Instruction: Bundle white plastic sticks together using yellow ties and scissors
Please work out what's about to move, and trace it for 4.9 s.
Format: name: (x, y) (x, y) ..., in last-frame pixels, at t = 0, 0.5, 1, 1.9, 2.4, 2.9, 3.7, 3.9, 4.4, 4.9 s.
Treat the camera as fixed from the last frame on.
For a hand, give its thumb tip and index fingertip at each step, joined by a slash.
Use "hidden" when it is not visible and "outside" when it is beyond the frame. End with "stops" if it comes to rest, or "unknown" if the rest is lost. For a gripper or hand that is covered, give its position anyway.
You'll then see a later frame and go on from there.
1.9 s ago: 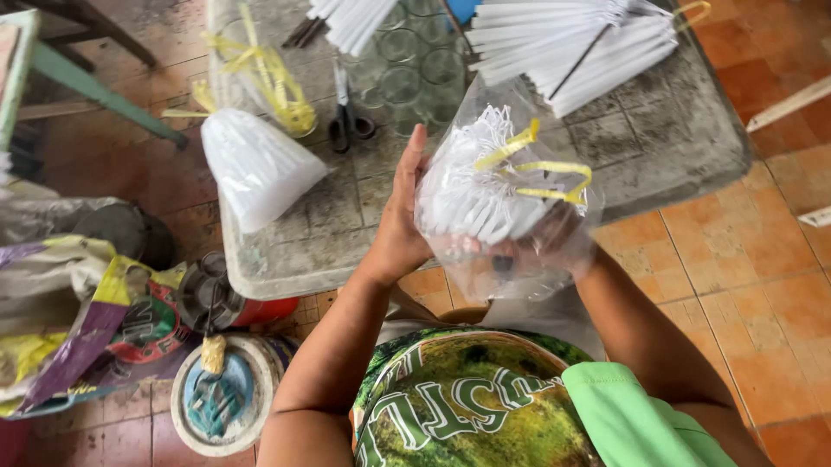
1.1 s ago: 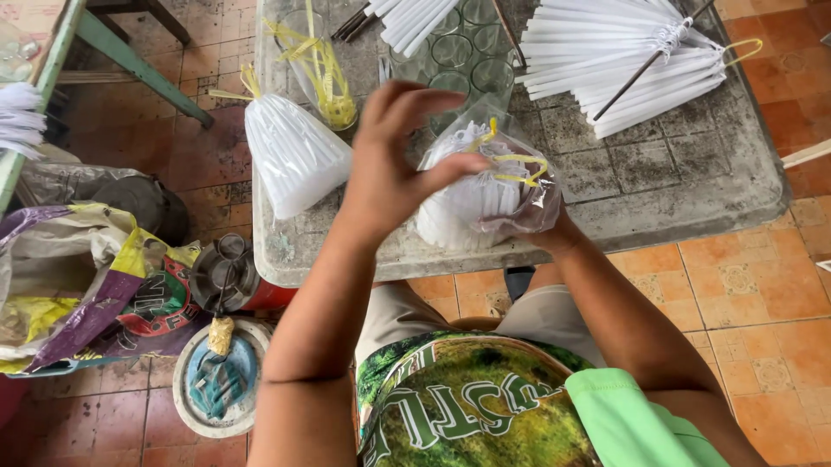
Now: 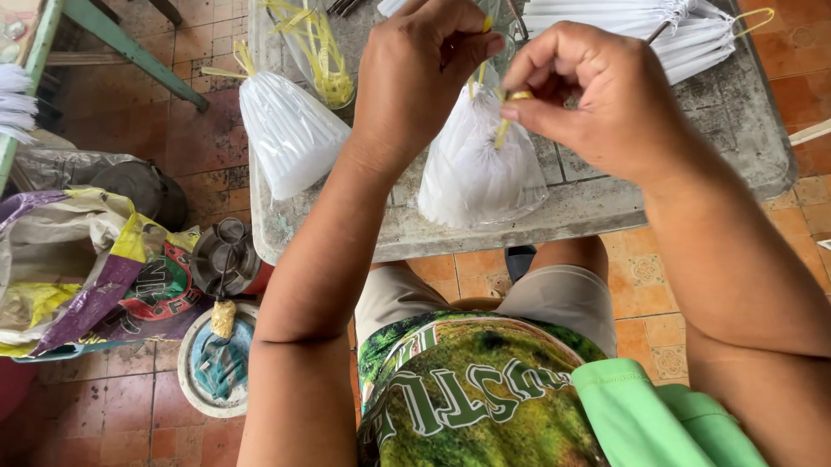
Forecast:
clear bag of white sticks with yellow loops: (480, 162) (481, 163) (479, 162) (488, 155) (492, 165) (493, 169) (494, 178) (484, 181) (495, 177) (485, 182)
left hand: (496, 40)/(475, 43) (502, 37)/(474, 47) (489, 47)/(481, 47) (486, 236)/(467, 202) (495, 153)/(472, 153) (493, 158)/(475, 153) (482, 161)/(482, 155) (481, 163)/(472, 151) (491, 158)/(485, 147) (508, 154)/(482, 149)
right hand: (501, 108)/(512, 87) (522, 97)/(505, 92) (508, 83)/(484, 45) (465, 59)/(476, 51) (459, 104)/(467, 99) (490, 115)/(506, 81) (482, 111)/(498, 115) (479, 120)/(513, 139) (596, 165)/(573, 156) (500, 189)/(476, 119)

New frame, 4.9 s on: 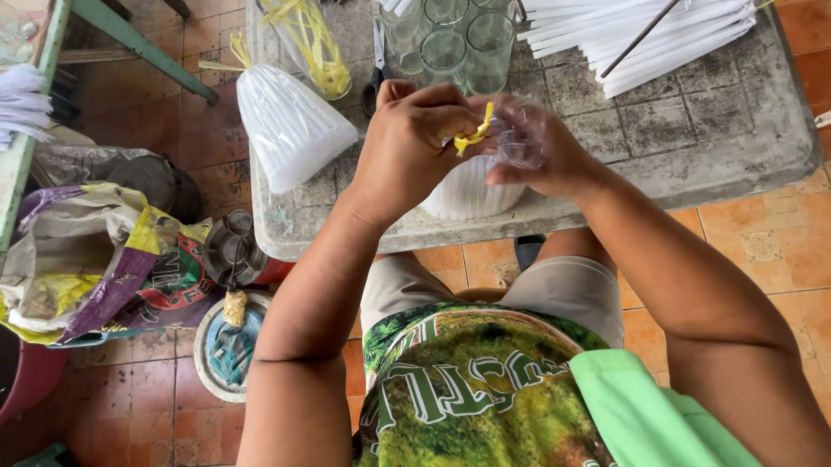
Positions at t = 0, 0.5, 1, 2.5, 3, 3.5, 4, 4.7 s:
clear bag of white sticks with yellow loops: (475, 175) (451, 156) (450, 154) (448, 162) (433, 173) (441, 186) (443, 187) (430, 194)
left hand: (497, 146)/(471, 140) (329, 141)/(282, 15) (423, 145)/(429, 104) (446, 128)/(441, 114) (410, 126)/(407, 111) (457, 185)/(445, 94) (434, 172)/(440, 106) (436, 226)/(410, 73)
right hand: (490, 182)/(467, 109) (456, 151)/(450, 111) (443, 144)/(440, 109) (433, 186)/(432, 93) (413, 146)/(411, 139) (425, 169)/(424, 156) (415, 232)/(429, 42) (406, 160)/(411, 158)

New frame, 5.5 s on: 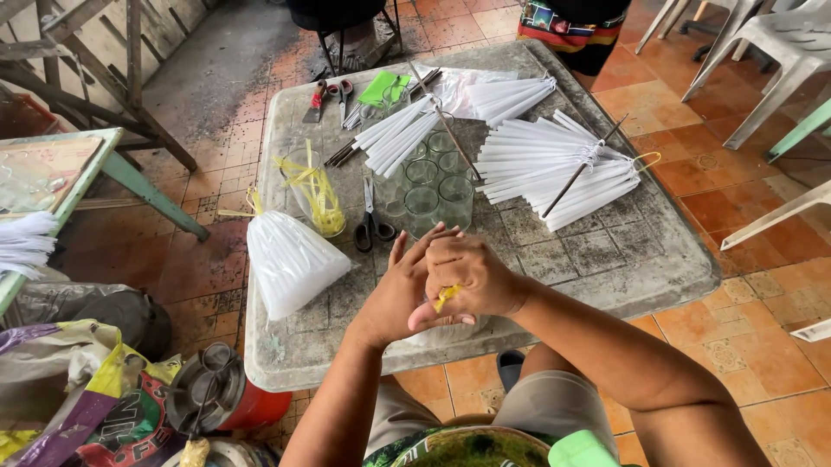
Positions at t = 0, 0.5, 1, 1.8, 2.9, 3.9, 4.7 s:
clear bag of white sticks with yellow loops: (454, 319) (448, 314) (442, 309) (441, 308) (443, 317) (432, 314) (431, 307)
left hand: (468, 313)/(464, 248) (454, 295)/(456, 282) (458, 286)/(463, 258) (470, 286)/(465, 272) (476, 290)/(492, 259) (462, 256)/(469, 227) (379, 229)/(368, 221)
right hand: (410, 320)/(436, 300) (403, 330)/(431, 309) (479, 304)/(450, 257) (451, 270)/(452, 268) (419, 295)/(409, 282) (419, 275)/(419, 285) (415, 273)/(428, 293)

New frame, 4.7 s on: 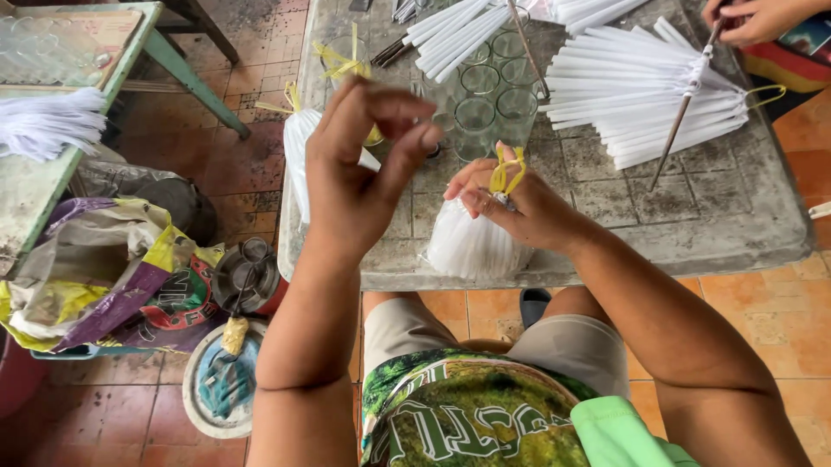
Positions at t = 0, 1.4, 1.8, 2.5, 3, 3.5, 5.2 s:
clear bag of white sticks with yellow loops: (478, 233) (474, 235) (475, 234) (478, 241) (477, 250) (486, 241) (475, 217)
left hand: (439, 128)/(426, 115) (455, 224)/(446, 184) (472, 201)/(470, 195) (492, 265)/(489, 170) (499, 253)/(499, 207) (524, 214)/(536, 200) (351, 34)/(348, 41)
right hand: (466, 193)/(476, 217) (456, 201)/(452, 142) (452, 252)/(445, 155) (455, 216)/(465, 203) (436, 218)/(471, 215) (526, 243)/(516, 111) (461, 176)/(469, 203)

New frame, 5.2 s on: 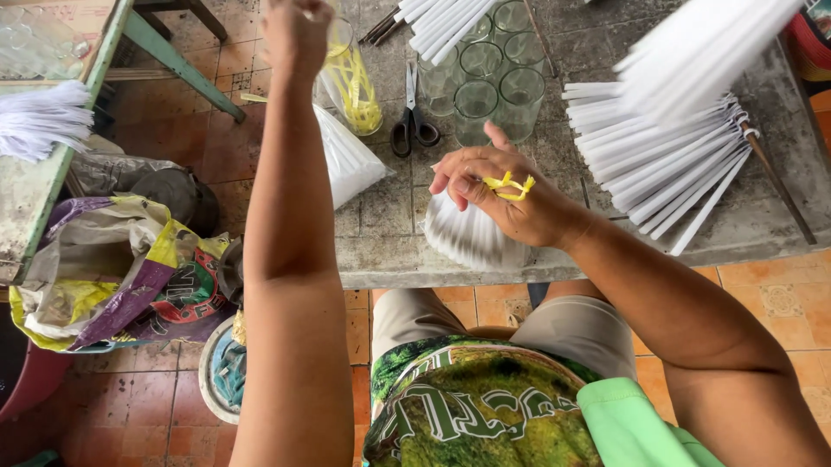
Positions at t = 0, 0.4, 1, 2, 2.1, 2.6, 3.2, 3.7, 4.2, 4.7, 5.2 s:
clear bag of white sticks with yellow loops: (473, 226) (471, 218) (469, 222) (448, 223) (440, 230) (449, 235) (448, 234) (452, 240) (443, 237) (469, 256) (477, 256)
short yellow tie strip: hidden hidden (440, 182) (348, 146) (354, 150) (384, 168) (419, 189) (412, 212) (449, 176) (490, 136) (493, 134)
right hand: (456, 182)/(466, 209) (458, 171)/(462, 200) (453, 162)/(463, 193) (446, 194)/(450, 205) (439, 205)/(446, 212) (447, 200)/(453, 199) (433, 197)/(449, 194) (431, 207)/(447, 198) (426, 195)/(458, 183) (415, 225)/(441, 213) (420, 222)/(440, 206)

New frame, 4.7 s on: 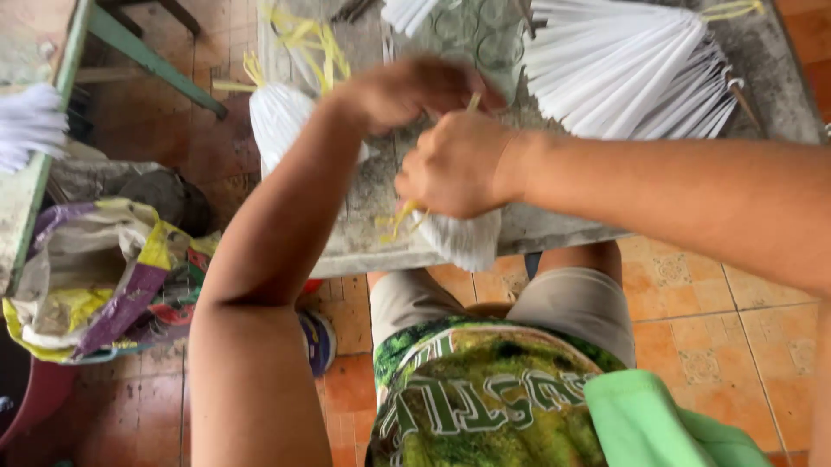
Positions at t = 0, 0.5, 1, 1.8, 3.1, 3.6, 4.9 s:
clear bag of white sticks with yellow loops: (461, 231) (469, 230) (447, 212) (475, 242) (448, 189) (468, 194) (471, 236)
short yellow tie strip: (473, 104) (476, 102) (453, 208) (449, 121) hidden hidden (461, 164)
left hand: (457, 96)/(492, 101) (454, 98)/(443, 140) (476, 251)/(466, 250) (497, 155)/(495, 160) (413, 153)/(427, 155) (441, 108)/(461, 118) (442, 156)/(454, 167)
right hand: (404, 203)/(430, 189) (409, 199)/(428, 181) (424, 165)/(441, 152) (401, 213)/(420, 201) (413, 108)/(432, 117) (472, 68)/(480, 105) (485, 171)/(489, 169)

